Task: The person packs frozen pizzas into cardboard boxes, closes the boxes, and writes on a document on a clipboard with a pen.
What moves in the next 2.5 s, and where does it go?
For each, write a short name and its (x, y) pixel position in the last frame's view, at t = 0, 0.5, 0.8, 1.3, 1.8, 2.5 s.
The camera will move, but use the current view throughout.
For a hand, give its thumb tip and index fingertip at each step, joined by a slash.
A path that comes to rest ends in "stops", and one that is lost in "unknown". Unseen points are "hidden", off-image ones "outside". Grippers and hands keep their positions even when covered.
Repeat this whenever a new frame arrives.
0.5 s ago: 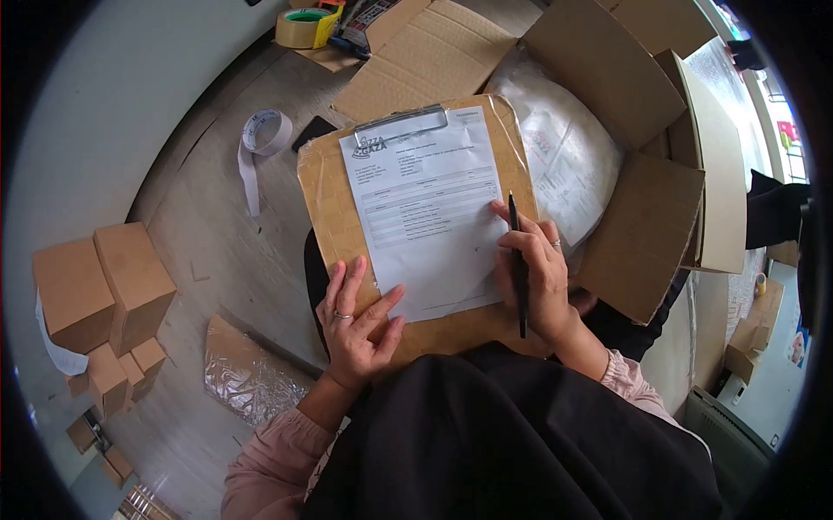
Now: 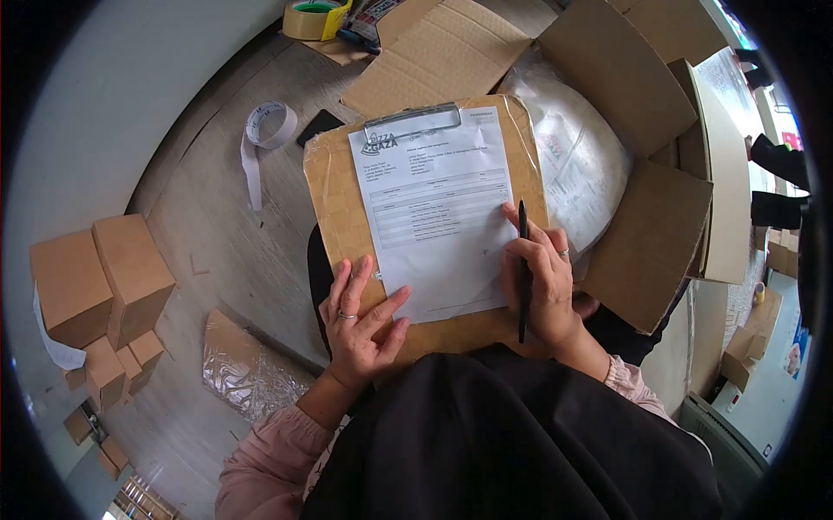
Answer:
brown clipboard with printed document: (429, 229) (427, 229) (439, 265) (459, 277) (261, 267) (252, 267)
black pen: (523, 270) (529, 268) (543, 296) (447, 366) (273, 276) (240, 266)
cardboard box with wrapped frozen pizzas: (566, 159) (566, 159) (566, 159) (566, 159) (566, 159) (534, 157)
left hand: (400, 320)/(404, 292) (400, 319)/(404, 291) (399, 339)/(354, 294) (391, 321)/(389, 301) (204, 326)/(176, 306) (215, 289)/(198, 272)
right hand: (514, 258)/(514, 247) (516, 252)/(524, 241) (529, 277)/(535, 267) (470, 358)/(454, 344) (668, 289)/(656, 268) (590, 219)/(581, 190)

